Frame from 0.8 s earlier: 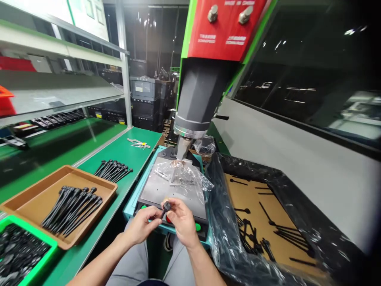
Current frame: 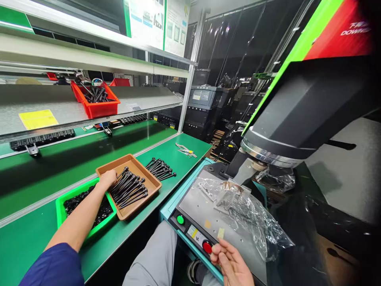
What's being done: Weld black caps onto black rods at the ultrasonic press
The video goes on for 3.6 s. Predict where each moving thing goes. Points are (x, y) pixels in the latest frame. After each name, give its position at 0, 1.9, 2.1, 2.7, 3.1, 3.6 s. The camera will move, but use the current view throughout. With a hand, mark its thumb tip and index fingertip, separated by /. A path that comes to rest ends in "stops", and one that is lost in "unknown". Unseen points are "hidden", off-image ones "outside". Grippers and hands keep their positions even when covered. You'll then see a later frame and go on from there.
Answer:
black rod with round head: hidden outside (261, 263) (232, 248) (217, 241) (217, 245)
small black cap: hidden (162, 195) (200, 218) (211, 220) hidden hidden
left hand: (122, 175)/(119, 173) (170, 199)/(168, 189) (202, 219)/(201, 212) (211, 218)/(213, 215) (211, 226)/(214, 221) (215, 237)/(217, 226)
right hand: (222, 251)/(220, 241) (322, 283)/(311, 271) (272, 270)/(276, 269) (238, 264)/(245, 265) (219, 253)/(212, 244) (215, 250)/(210, 245)

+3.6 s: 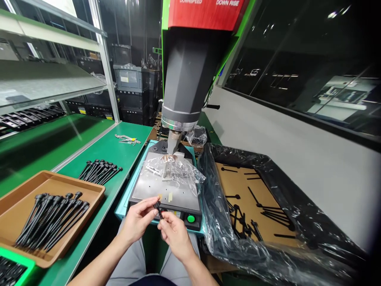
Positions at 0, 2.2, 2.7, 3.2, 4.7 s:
clear plastic film: (175, 171) (168, 165) (168, 165) (169, 168) (174, 169)
black rod with round head: (160, 215) hidden (169, 168) stops
left hand: (157, 211)/(158, 200) (161, 170)/(159, 171) (161, 172)/(159, 173) (160, 173)/(158, 174) (144, 207)/(141, 214)

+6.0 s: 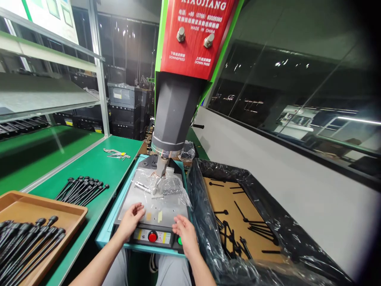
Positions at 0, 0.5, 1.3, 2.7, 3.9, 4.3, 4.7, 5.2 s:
black rod with round head: (157, 185) (157, 185) (159, 181) (90, 180) hidden hidden hidden hidden
left hand: (146, 209)/(143, 204) (158, 201)/(156, 204) (153, 194)/(152, 195) (98, 179)/(96, 176) unknown
right hand: (176, 219)/(177, 216) (176, 199)/(177, 194) (161, 173)/(162, 172) (171, 226)/(171, 218) unknown

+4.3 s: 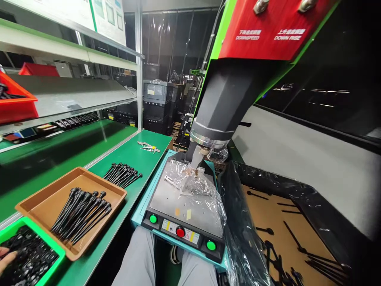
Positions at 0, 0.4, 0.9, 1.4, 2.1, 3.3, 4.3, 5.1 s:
black rod with round head: hidden hidden (190, 244) (190, 237) (193, 236) (202, 252) (194, 200) (194, 180)

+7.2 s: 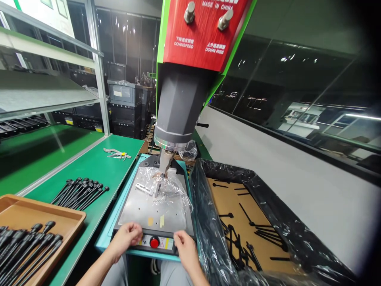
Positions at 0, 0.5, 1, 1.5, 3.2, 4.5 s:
clear plastic film: (163, 186) (163, 186) (163, 186) (163, 186) (162, 197) (164, 197)
black rod with round head: (158, 188) (158, 188) (158, 188) (158, 188) hidden (129, 247)
right hand: (176, 234)/(173, 236) (179, 251)/(176, 256) (169, 247)/(169, 252) (173, 212)/(172, 203) unknown

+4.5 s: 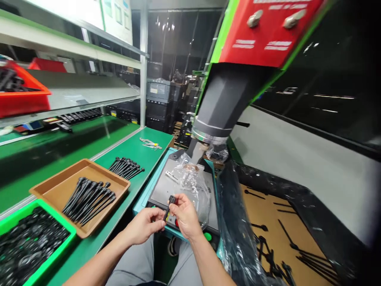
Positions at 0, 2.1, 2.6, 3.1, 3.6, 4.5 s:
black rod with round head: (168, 209) (64, 194) stops
black rod with round head: hidden hidden hidden hidden (183, 229) (194, 247)
small black cap: hidden hidden hidden (170, 215) (181, 217) (184, 215)

